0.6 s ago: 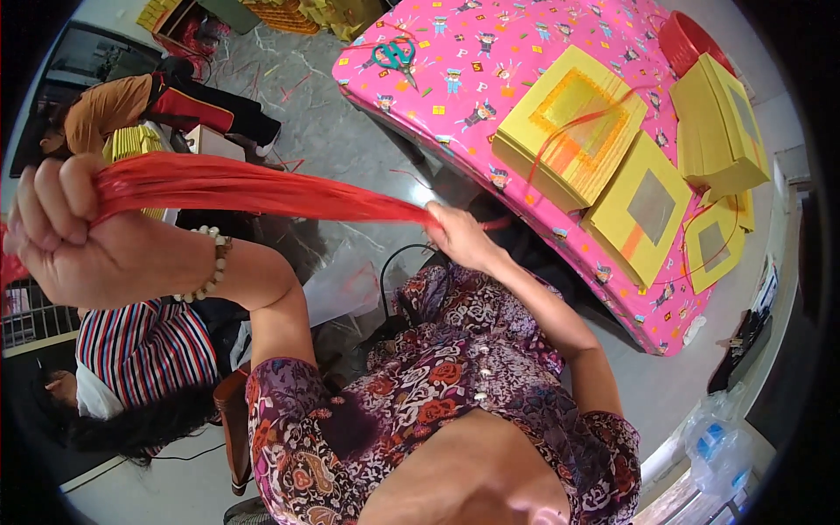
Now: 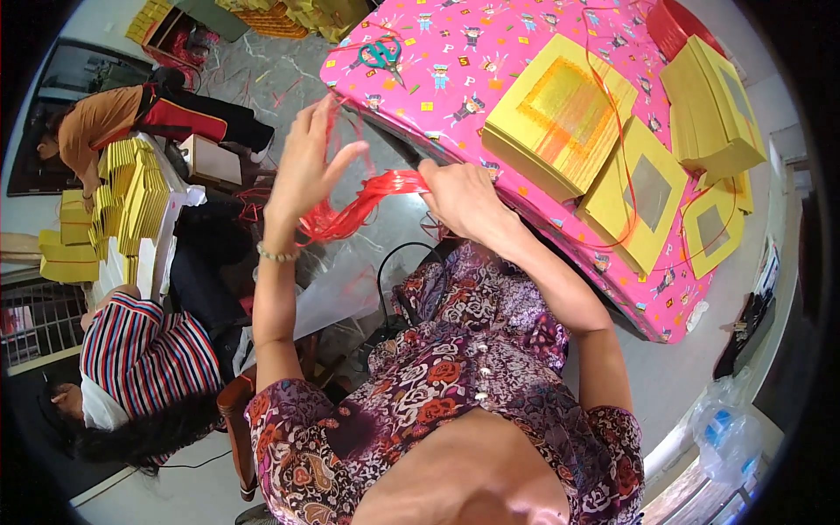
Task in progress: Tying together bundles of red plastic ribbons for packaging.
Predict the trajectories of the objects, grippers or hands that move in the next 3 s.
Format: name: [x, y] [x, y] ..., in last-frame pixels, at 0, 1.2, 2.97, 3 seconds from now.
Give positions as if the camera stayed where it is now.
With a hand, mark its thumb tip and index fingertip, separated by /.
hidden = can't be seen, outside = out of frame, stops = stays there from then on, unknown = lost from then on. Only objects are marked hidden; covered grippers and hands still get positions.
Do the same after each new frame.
bundle of red plastic ribbons: [357, 207] [410, 187] [436, 183] [437, 182]
left hand: [358, 144]/[332, 97] [406, 157]/[398, 172] [450, 167]/[455, 144] [448, 168]/[452, 151]
right hand: [427, 189]/[437, 180] [414, 192]/[429, 178] [462, 162]/[466, 141] [463, 160]/[469, 137]

